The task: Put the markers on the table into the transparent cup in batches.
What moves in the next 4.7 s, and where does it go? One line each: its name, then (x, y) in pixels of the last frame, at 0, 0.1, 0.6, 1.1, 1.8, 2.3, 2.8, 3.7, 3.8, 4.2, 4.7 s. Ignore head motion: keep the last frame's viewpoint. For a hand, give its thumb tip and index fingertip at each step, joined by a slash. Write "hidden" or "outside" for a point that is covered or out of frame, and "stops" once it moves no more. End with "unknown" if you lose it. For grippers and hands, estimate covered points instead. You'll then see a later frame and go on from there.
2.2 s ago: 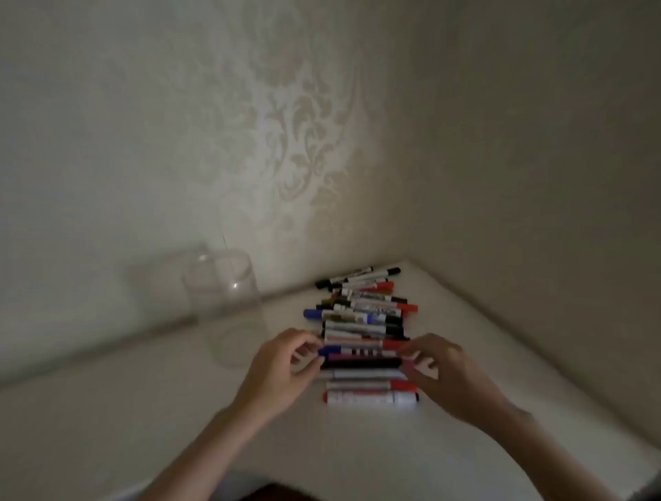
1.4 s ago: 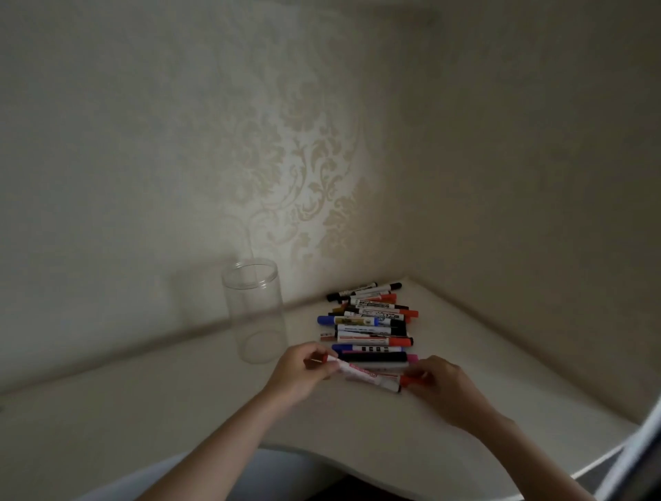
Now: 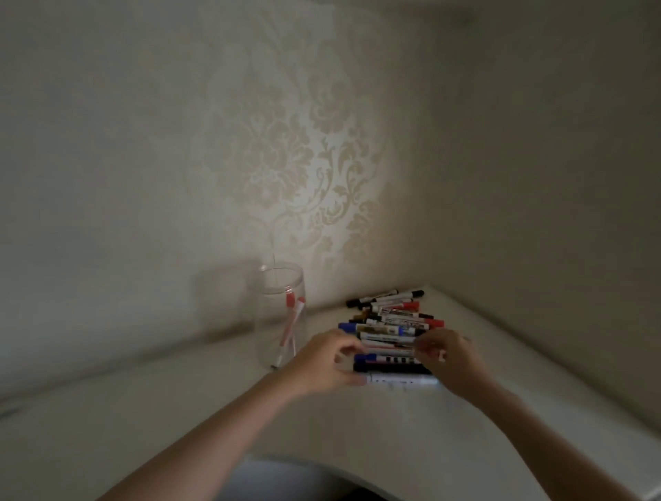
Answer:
pair of black and white markers: (395, 374) (395, 374) (387, 364) (303, 237) (279, 327) stops
pink marker: (420, 366) (420, 366) (418, 370) (388, 276) (285, 308) (285, 308) (285, 308) (285, 308) (285, 308) hidden hidden
pair of blue-capped and red-capped markers: (391, 354) (391, 354) (391, 354) (391, 354) (391, 354) (391, 354) (387, 365) (266, 244) (263, 266) (286, 330) (286, 330)
slim black-capped marker: hidden hidden hidden hidden hidden hidden (410, 351) (369, 250) (342, 243) (300, 268) hidden
left hand: (365, 382)/(367, 354) (373, 392)/(376, 363) (363, 363)/(368, 351) (273, 244)/(278, 232) (291, 265)/(292, 253) (373, 365)/(374, 344) (364, 363)/(368, 352) (232, 231)/(236, 228) (236, 253)/(238, 250) (273, 270)/(275, 273) (285, 256)/(294, 253)
right hand: (415, 354)/(413, 344) (430, 378)/(429, 360) (431, 380)/(428, 363) (416, 270)/(415, 265) (328, 260)/(330, 247) (426, 366)/(424, 346) (416, 370)/(419, 354) (390, 241)/(398, 234) (363, 230)/(377, 224) (313, 256)/(319, 248) (338, 285)/(327, 246)

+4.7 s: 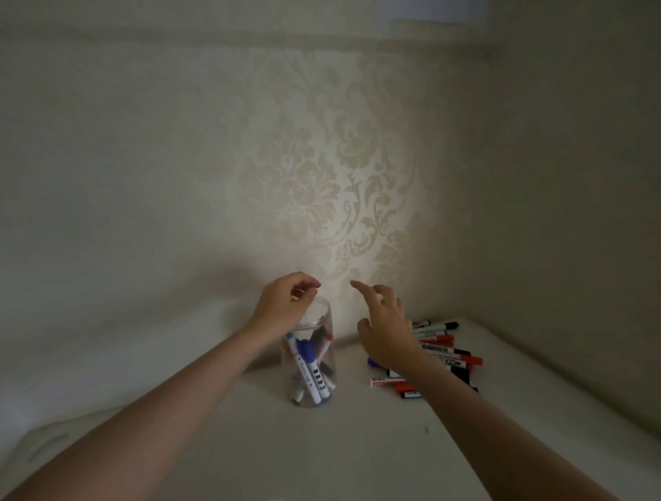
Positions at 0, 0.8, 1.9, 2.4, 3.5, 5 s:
pair of red and black markers: hidden (410, 379) (395, 344) (299, 290) (323, 358) (323, 358)
pair of red-capped and slim black markers: hidden (433, 390) (461, 409) (392, 324) (300, 302) hidden
left hand: (311, 289)/(319, 286) (389, 386)/(392, 365) (365, 333)/(362, 331) (263, 283)/(263, 280) (302, 350)/(289, 305) (399, 388)/(398, 350)
right hand: (365, 320)/(353, 279) (448, 397)/(445, 380) (487, 406)/(483, 404) (421, 327)/(419, 317) (323, 283)/(322, 282) (467, 390)/(462, 366)

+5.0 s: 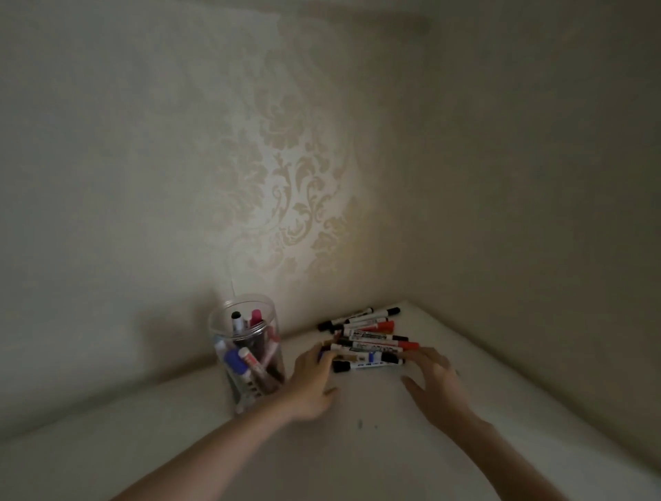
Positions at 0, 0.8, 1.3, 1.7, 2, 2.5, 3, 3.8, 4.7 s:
pair of blue-capped and black-capped markers: (360, 357) (365, 373) (358, 393) (347, 381) (345, 382) (324, 317) (217, 308) (269, 362) (269, 362)
black-capped white marker: hidden hidden (373, 377) (373, 405) (373, 405) (386, 386) (317, 292) (266, 298) hidden
left hand: (337, 384)/(338, 344) (348, 378)/(358, 361) (349, 398)/(353, 378) (337, 393)/(342, 375) (337, 390)/(339, 367) (298, 316)/(296, 305) (201, 306)/(200, 295) (250, 313)/(255, 310) (221, 312)/(229, 301)
right hand: (404, 379)/(400, 355) (401, 368)/(392, 355) (384, 377)/(379, 371) (385, 393)/(383, 365) (380, 379)/(376, 375) (396, 389)/(397, 381) (348, 280)/(349, 270) (279, 275)/(281, 261) (282, 284)/(274, 285)

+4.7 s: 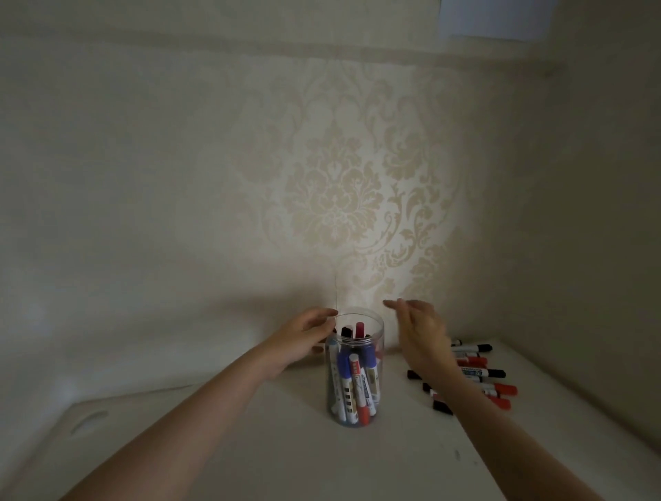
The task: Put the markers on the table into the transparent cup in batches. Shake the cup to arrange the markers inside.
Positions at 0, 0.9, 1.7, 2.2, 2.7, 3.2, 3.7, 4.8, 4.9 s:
transparent plastic cup: (354, 368) (354, 368) (354, 368) (354, 368) (354, 368) (354, 368) (354, 368) (383, 378) (384, 374)
pink marker: (359, 335) (359, 335) (359, 335) (359, 335) (359, 335) (359, 335) (359, 335) (387, 341) (389, 340)
pair of blue-capped and red-capped markers: (348, 387) (348, 387) (348, 387) (348, 387) (348, 387) (348, 387) (348, 387) (378, 405) (380, 405)
pair of blue-capped and black-capped markers: (371, 375) (371, 375) (371, 375) (371, 375) (371, 375) (371, 375) (371, 375) (403, 389) (404, 390)
black-capped white marker: (464, 392) (464, 392) (463, 403) (412, 294) (336, 310) (349, 333) (348, 339) hidden hidden
pair of black-capped and red-capped markers: (468, 403) (468, 403) (512, 429) (502, 427) (492, 393) (490, 403) (488, 416) (527, 441) (527, 441)
left hand: (337, 319)/(341, 311) (454, 420)/(452, 387) (443, 406)/(446, 393) (387, 277)/(384, 262) (330, 286)/(332, 279) (352, 323)/(350, 314) (349, 308)/(350, 316) (393, 381)/(376, 316) (396, 383)/(378, 316)
right hand: (396, 302)/(382, 302) (496, 426)/(498, 390) (538, 439)/(527, 424) (525, 437)/(516, 423) (510, 398)/(507, 386) (509, 408)/(504, 393) (500, 417)/(498, 406) (447, 441)/(453, 420) (460, 441)/(457, 419)

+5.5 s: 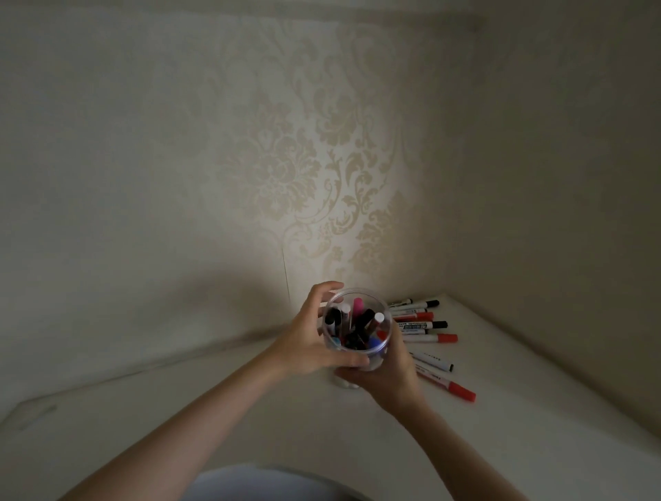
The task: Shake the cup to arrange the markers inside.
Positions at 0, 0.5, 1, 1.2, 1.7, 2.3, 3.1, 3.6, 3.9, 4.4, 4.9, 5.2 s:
transparent plastic cup: (354, 331) (351, 344) (348, 359) (347, 355) (353, 334) (346, 340) (352, 331) (348, 332) (312, 348) (316, 342) (316, 330) (306, 324)
left hand: (369, 360)/(352, 291) (350, 334)/(352, 335) (354, 345)/(342, 345) (351, 336)/(334, 315) (327, 327)/(331, 302) (327, 327)/(342, 307) (343, 339)/(339, 291) (332, 317)/(329, 301) (328, 358)/(320, 301) (305, 394)/(311, 307) (319, 364)/(302, 302) (315, 366)/(296, 296)
right hand: (338, 373)/(366, 314) (340, 389)/(357, 317) (336, 393)/(347, 316) (348, 390)/(342, 315) (336, 376)/(352, 311) (337, 374)/(346, 306) (350, 376)/(359, 306) (324, 370)/(362, 312) (307, 388)/(314, 314) (331, 373)/(323, 303) (345, 317)/(329, 309) (324, 324)/(315, 308)

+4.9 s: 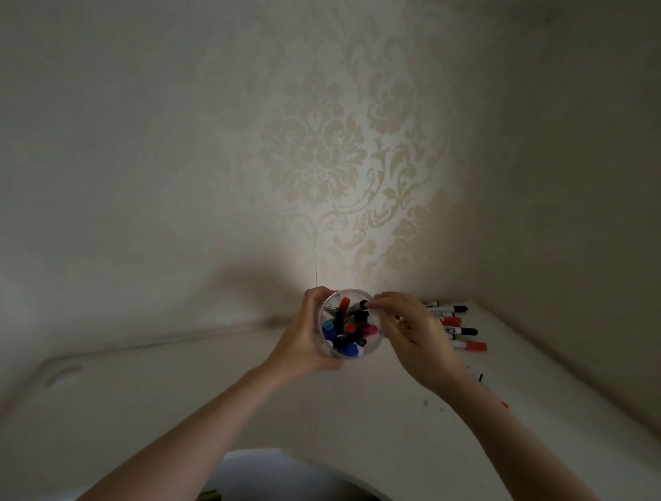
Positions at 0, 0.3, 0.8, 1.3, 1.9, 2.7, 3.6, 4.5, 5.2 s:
left hand: (350, 358)/(339, 293) (345, 360)/(332, 286) (355, 356)/(346, 285) (352, 358)/(348, 286) (355, 376)/(347, 294) (350, 377)/(341, 296) (343, 369)/(335, 296) (353, 365)/(339, 294) (352, 371)/(335, 300)
right hand: (384, 314)/(368, 304) (361, 319)/(352, 301) (357, 308)/(345, 297) (357, 327)/(346, 295) (343, 322)/(340, 316) (336, 342)/(336, 318) (360, 323)/(358, 325) (354, 347)/(354, 336) (361, 348)/(361, 333)

